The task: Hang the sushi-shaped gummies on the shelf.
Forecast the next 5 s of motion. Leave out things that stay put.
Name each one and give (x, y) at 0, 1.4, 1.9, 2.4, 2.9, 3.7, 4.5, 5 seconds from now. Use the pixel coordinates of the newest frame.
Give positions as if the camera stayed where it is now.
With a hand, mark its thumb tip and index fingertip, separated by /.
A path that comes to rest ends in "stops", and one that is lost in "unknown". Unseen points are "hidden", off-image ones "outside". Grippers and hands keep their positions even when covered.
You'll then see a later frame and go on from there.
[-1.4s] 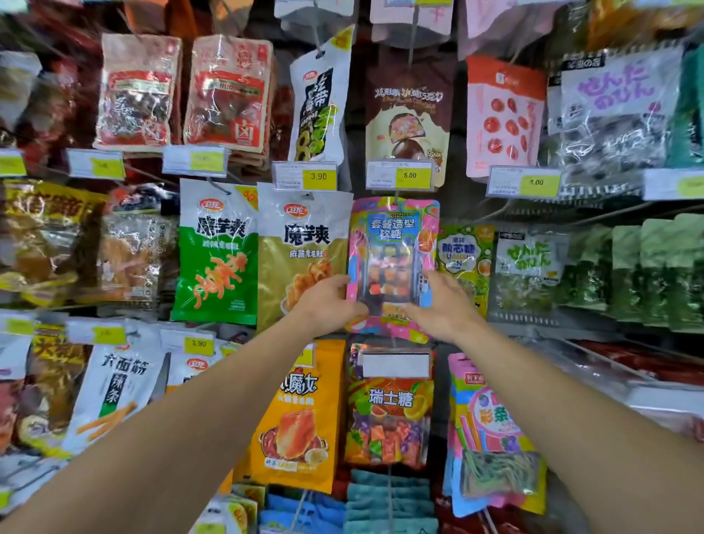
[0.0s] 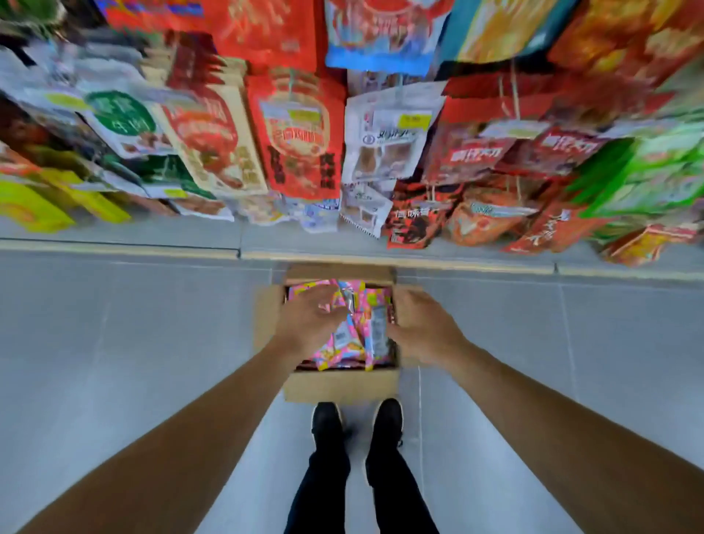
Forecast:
pink sushi gummy pack: hidden (390, 330) (383, 340) (427, 275) hidden hidden hidden hidden
left hand: (348, 310)/(340, 295) (370, 335)/(366, 335) (366, 341)/(365, 340) (380, 258)/(382, 258) unknown
right hand: (381, 327)/(397, 319) (410, 337)/(404, 337) (404, 345)/(397, 343) (453, 268)/(440, 268) unknown

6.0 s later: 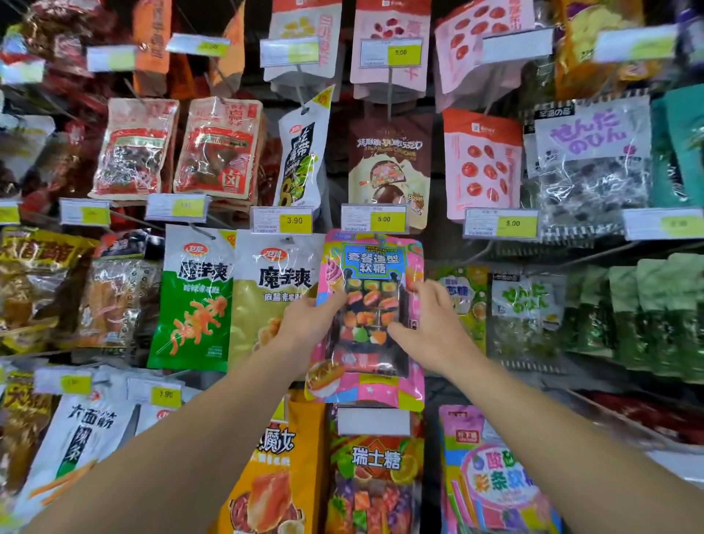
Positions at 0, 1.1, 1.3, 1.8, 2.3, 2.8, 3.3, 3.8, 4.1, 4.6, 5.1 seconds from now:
pink sushi gummy pack: (368, 319) (357, 307) (352, 293) stops
left hand: (347, 290)/(344, 311) (291, 386)/(293, 350) (243, 458)/(254, 418) outside unknown
right hand: (388, 323)/(407, 283) (346, 387)/(370, 344) (275, 474)/(318, 418) outside unknown

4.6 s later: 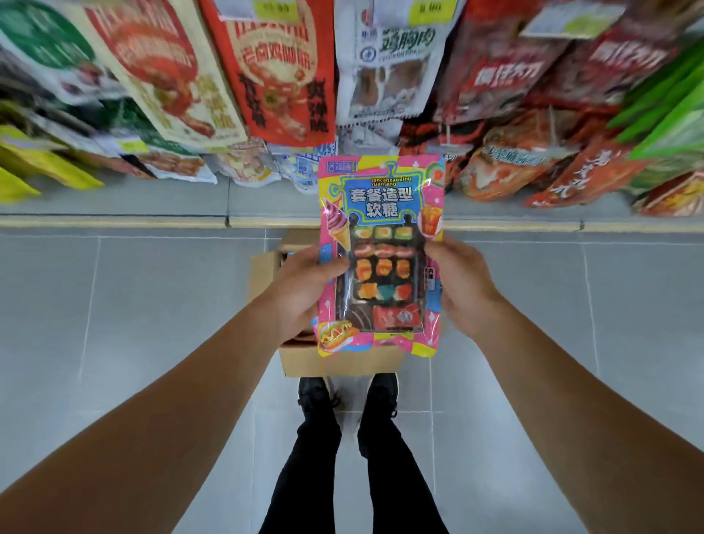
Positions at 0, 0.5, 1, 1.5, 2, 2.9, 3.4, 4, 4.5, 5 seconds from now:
pink sushi gummy pack: (381, 255) outside hidden hidden hidden hidden hidden hidden hidden hidden
left hand: (348, 265)/(360, 261) outside/(422, 1) unknown
right hand: (413, 243)/(402, 253) outside/(636, 2) unknown

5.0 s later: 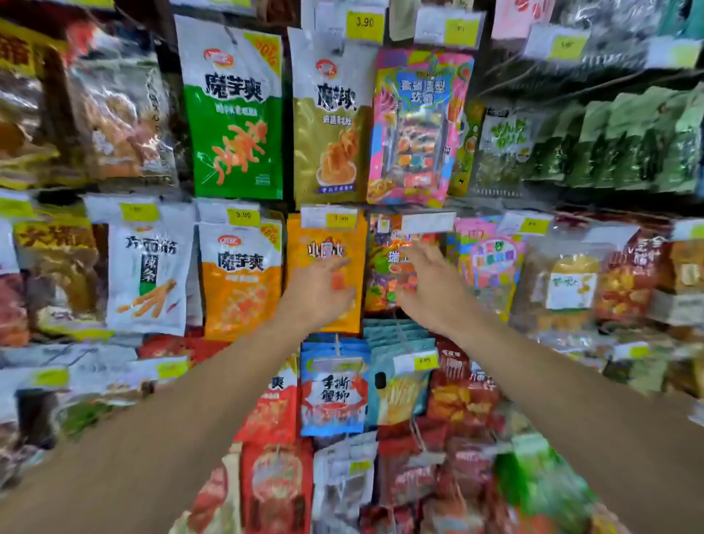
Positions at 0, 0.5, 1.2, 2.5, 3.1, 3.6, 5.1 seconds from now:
pink sushi gummy pack: hidden outside outside outside outside outside (424, 159)
left hand: (353, 286)/(348, 259) outside/(284, 509) outside outside outside outside (406, 131)/(406, 143)
right hand: (396, 288)/(403, 247) outside/(345, 496) outside outside outside outside (474, 71)/(483, 20)

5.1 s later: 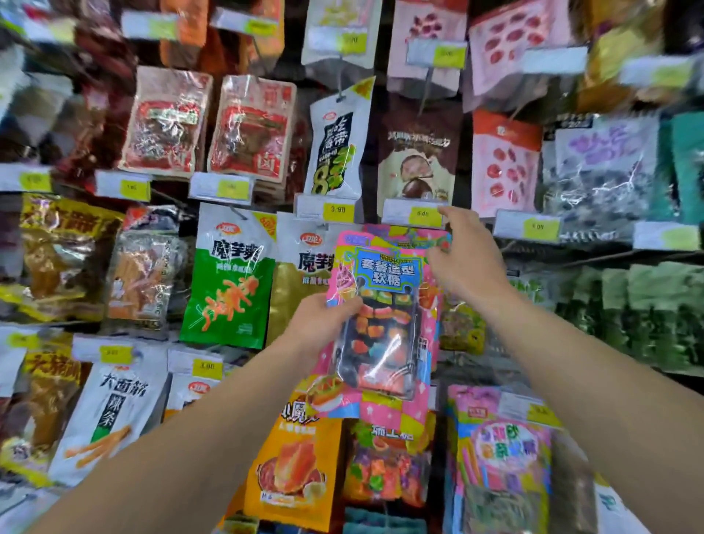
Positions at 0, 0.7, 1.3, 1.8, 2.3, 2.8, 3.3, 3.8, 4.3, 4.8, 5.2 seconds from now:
pink sushi gummy pack: (380, 328) (406, 304) (397, 303) (403, 301) (400, 296) (400, 289) stops
white and yellow price tag holder: (415, 215) (412, 199) (415, 213) stops
left hand: (363, 300)/(364, 310) (394, 278)/(396, 283) (385, 274)/(382, 288) (377, 319)/(372, 300) (380, 344)/(363, 313) (291, 485)/(294, 439) outside outside unknown
right hand: (433, 249)/(440, 208) (441, 196)/(425, 195) (450, 239)/(435, 210) (424, 320)/(437, 288) (419, 351)/(436, 318) (345, 525)/(373, 470) outside unknown

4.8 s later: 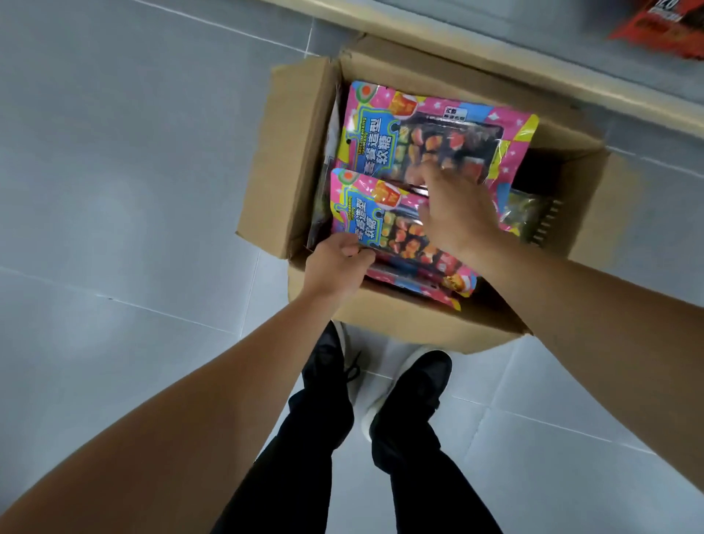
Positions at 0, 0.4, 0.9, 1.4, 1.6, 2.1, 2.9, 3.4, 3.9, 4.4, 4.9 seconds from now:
pink sushi gummy pack: (405, 233) (454, 200) outside hidden hidden hidden hidden hidden hidden hidden hidden
left hand: (369, 253)/(361, 237) (427, 243)/(391, 225) (612, 218)/(601, 206) unknown
right hand: (428, 205)/(421, 173) (529, 186)/(520, 203) outside unknown

